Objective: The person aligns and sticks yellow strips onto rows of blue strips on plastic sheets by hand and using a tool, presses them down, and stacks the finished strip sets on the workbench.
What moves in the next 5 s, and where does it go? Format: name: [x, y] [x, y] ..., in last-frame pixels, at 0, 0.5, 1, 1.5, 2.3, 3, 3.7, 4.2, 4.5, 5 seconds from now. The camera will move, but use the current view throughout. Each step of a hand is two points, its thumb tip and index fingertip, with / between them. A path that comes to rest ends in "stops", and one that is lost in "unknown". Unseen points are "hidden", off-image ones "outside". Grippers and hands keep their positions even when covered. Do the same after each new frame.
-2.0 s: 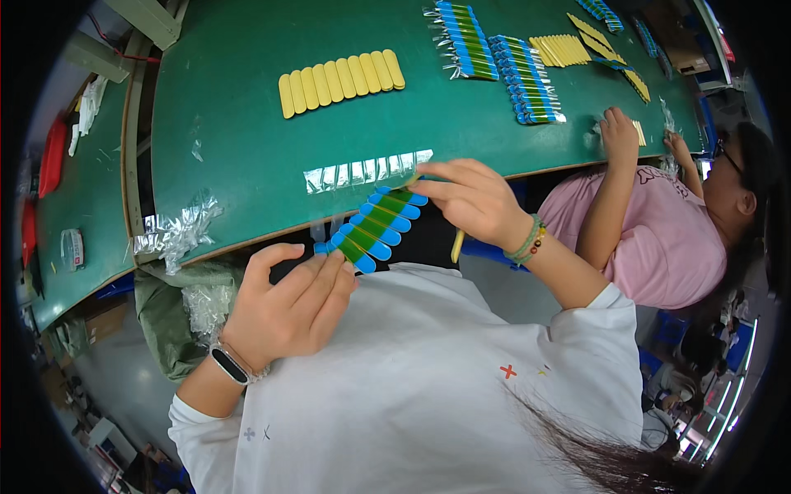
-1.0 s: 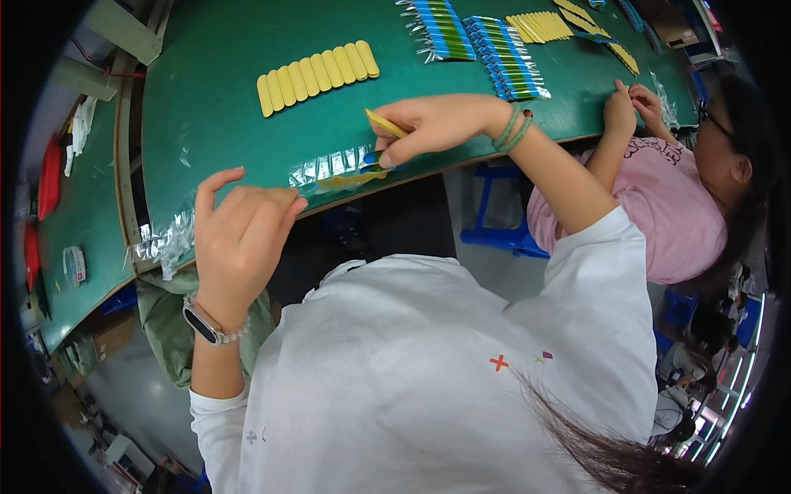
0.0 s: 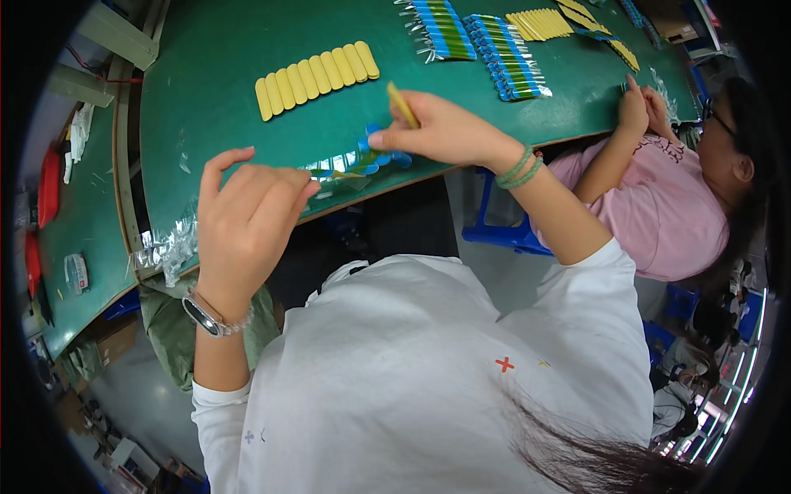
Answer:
row of yellow and blue strips: [350, 167] [353, 141] [414, 175] [435, 117] [368, 224] [358, 195] [323, 220] [334, 196] [343, 182] [332, 189]
single yellow and blue stick tool: [403, 106] [464, 75] [498, 119] [508, 116] [494, 164] [463, 172] [515, 289] [535, 245] [528, 244] [482, 196]
left hand: [310, 186]/[302, 184] [297, 204]/[292, 191] [390, 231]/[410, 223] [399, 176]/[352, 86] [369, 244]/[374, 129] [365, 218]/[353, 155] [235, 267]/[227, 263] [224, 237]/[225, 251] [231, 211]/[229, 229] [266, 220]/[265, 186]
right hand: [377, 132]/[416, 119] [392, 85]/[447, 94] [449, 110]/[474, 125] [481, 106]/[489, 125] [410, 185]/[464, 178] [390, 202]/[435, 172] [438, 194]/[483, 223] [455, 155]/[507, 195] [454, 147]/[502, 187] [430, 162]/[468, 172]

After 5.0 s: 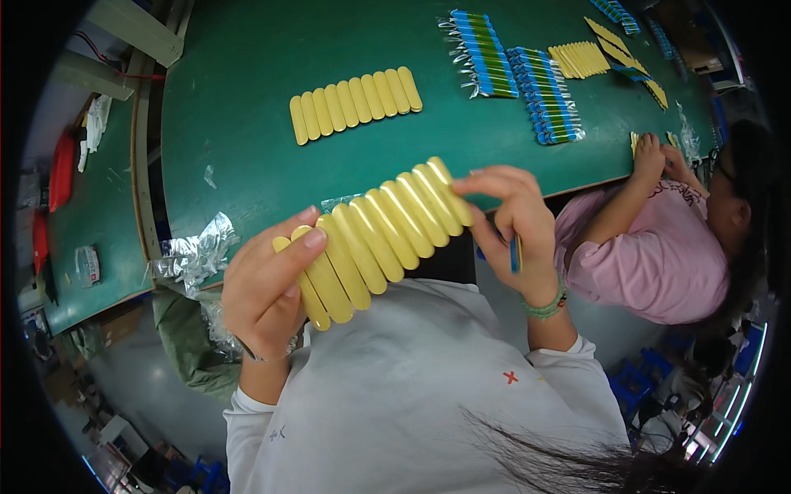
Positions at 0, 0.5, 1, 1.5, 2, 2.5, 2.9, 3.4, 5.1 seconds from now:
row of yellow and blue strips: [374, 238] [328, 273] [365, 221] [365, 242] [391, 240] [410, 215] [461, 197] [444, 169] [355, 102]
single yellow and blue stick tool: [515, 252] [439, 200] [439, 264] [377, 317] [442, 303] [440, 292] [553, 225] [552, 186] [512, 162]
clear plastic film strip: [337, 203] [337, 203] [337, 203] [337, 203] [337, 203] [337, 203] [337, 203] [337, 203] [112, 327]
clear plastic film strip: hidden hidden hidden hidden hidden hidden [395, 202] [187, 252] hidden
left hand: [306, 264]/[309, 235] [282, 266]/[253, 266] [365, 222]/[365, 194] [346, 257]/[343, 241] [381, 244]/[386, 229] [394, 232]/[403, 218] [362, 208]/[355, 202] [203, 281]/[199, 261] [106, 317]/[99, 315]
right hand: [468, 210]/[506, 229] [366, 285]/[411, 231] [387, 236]/[413, 238] [367, 278]/[369, 266] [400, 264]/[432, 273] [413, 256]/[426, 253] [482, 202]/[525, 225] [473, 180]/[521, 192] [473, 144]/[501, 163]

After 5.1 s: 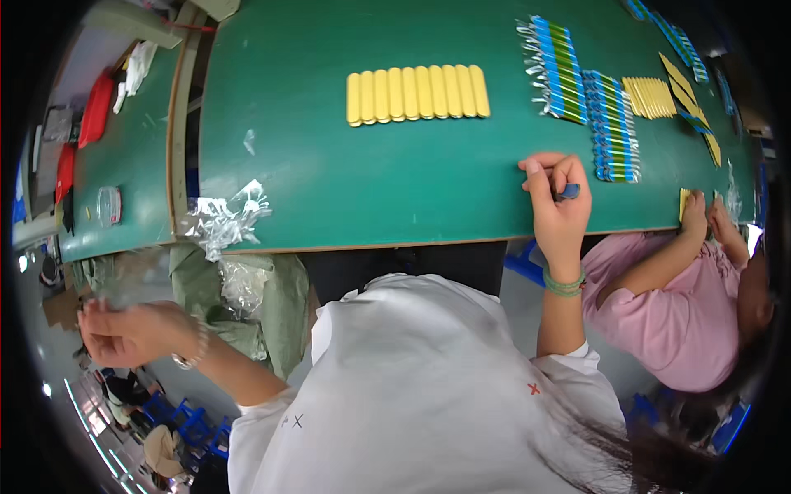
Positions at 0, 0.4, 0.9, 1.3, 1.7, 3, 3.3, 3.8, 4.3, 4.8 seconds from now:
single yellow and blue stick tool: [567, 193] [561, 188] [536, 190] [557, 116] [651, 222] [492, 242] [528, 268] [542, 158] [501, 175] [497, 174]
row of yellow and blue strips: hidden hidden hidden hidden [518, 186] [445, 230] [450, 199] [438, 213] [436, 216] [430, 222]
row of yellow and blue strips in plastic film: [557, 69] [557, 69] [557, 69] [565, 66] hidden [436, 264] [438, 257] stops
clear plastic film strip: hidden hidden hidden hidden [532, 124] [433, 210] [428, 196] [420, 172] stops
left hand: [119, 269]/[112, 266] [243, 233]/[219, 174] [255, 244]/[235, 183] [322, 219]/[297, 146] [418, 208]/[373, 113] [388, 251]/[418, 213] [383, 207]/[422, 170] [353, 229]/[382, 208] [358, 227]/[375, 213] [366, 237]/[375, 225]
right hand: [532, 164]/[556, 190] [531, 161]/[551, 186] [513, 170]/[533, 178] [565, 120]/[575, 102] [614, 171]/[619, 215] [480, 253]/[486, 229] [508, 210]/[497, 204] [515, 177]/[530, 176] [501, 183]/[489, 160] [389, 182]/[395, 173]

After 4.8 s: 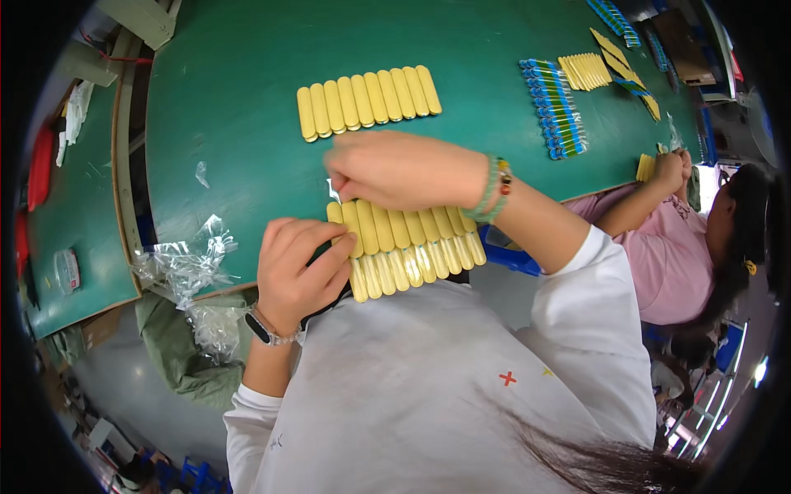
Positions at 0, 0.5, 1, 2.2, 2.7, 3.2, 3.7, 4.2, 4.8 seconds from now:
single yellow and blue stick tool: [456, 167] [451, 167] [501, 135] [473, 142] [470, 135] [469, 137] [468, 139] [472, 139] [466, 123]
row of yellow and blue strips: [400, 225] [404, 215] [419, 172] [429, 177] [397, 168] [402, 168] [404, 167] [400, 165] [389, 168]
left hand: [340, 253]/[348, 238] [358, 256]/[365, 227] [401, 163]/[438, 106] [415, 195]/[452, 146] [408, 185]/[447, 120] [390, 188]/[431, 126] [374, 195]/[424, 130] [354, 198]/[396, 129] [341, 178]/[343, 143]
right hand: [352, 193]/[356, 184] [438, 179]/[446, 170] [481, 153]/[492, 163] [446, 162]/[457, 153] [443, 153]/[455, 152] [442, 156]/[461, 155] [444, 157]/[461, 157] [446, 156]/[461, 156] [426, 149]/[449, 140]

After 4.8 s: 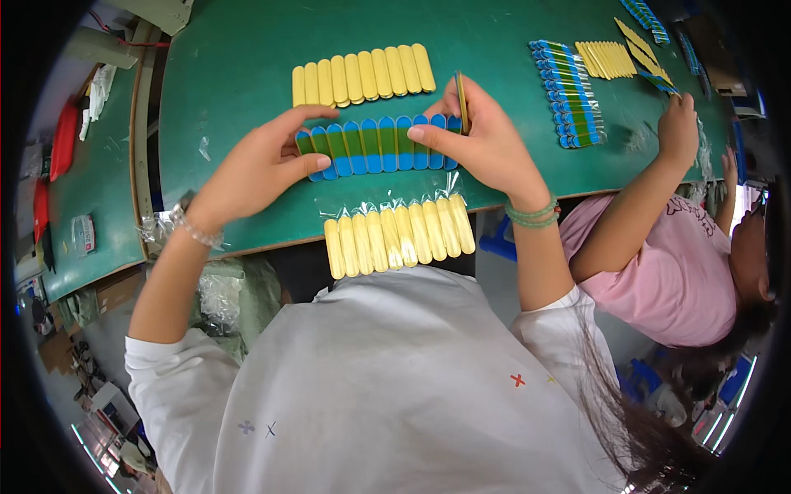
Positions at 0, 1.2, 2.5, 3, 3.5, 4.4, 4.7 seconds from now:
single yellow and blue stick tool: [462, 103] [293, 137] [389, 96] [433, 99] [455, 211] [383, 94] [376, 95]
left hand: [329, 154]/[336, 120] [289, 203]/[261, 160] [327, 133]/[333, 98] [315, 190]/[320, 147] [313, 183]/[316, 176] [363, 135]/[355, 129] [365, 127]/[361, 124]
right hand: [416, 127]/[444, 120] [322, 155]/[313, 136] [382, 130]/[403, 109] [412, 146]/[419, 103] [454, 178]/[467, 176] [380, 140]/[394, 118] [378, 142]/[373, 130]

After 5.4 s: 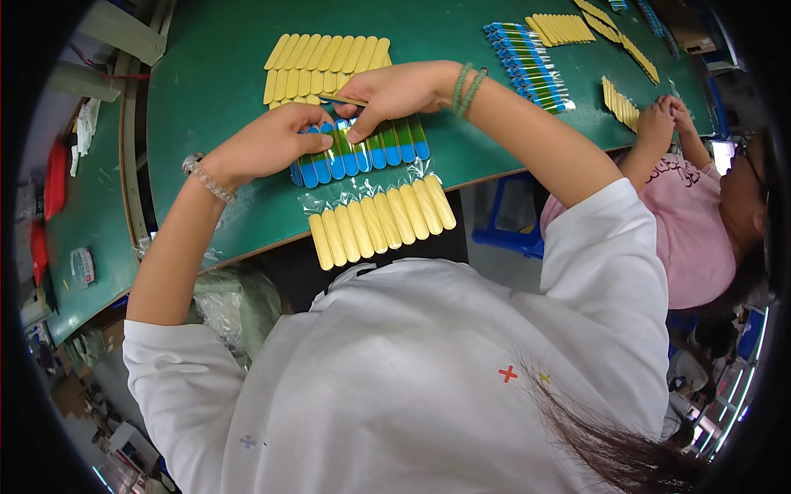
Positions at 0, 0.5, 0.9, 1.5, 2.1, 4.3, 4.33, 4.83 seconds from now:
single yellow and blue stick tool: [344, 100] [360, 87] [420, 157] [469, 245] [514, 145] [386, 19] stops
row of yellow and blue strips: [360, 147] [355, 148] [358, 140] [369, 200] [378, 193] [345, 3] [344, 3] [335, 17]
left hand: [329, 141]/[327, 138] [320, 141]/[321, 127] [301, 185]/[310, 144] [292, 240]/[299, 226] [294, 218]/[279, 158] [339, 3]/outside [341, 4]/outside [329, 10]/[323, 3]
right hand: [349, 143]/[358, 125] [357, 141]/[377, 112] [413, 159]/[405, 134] [453, 209]/[470, 207] [469, 164]/[506, 161] [360, 16]/[362, 7] [359, 19]/[356, 6] [351, 23]/[353, 16]

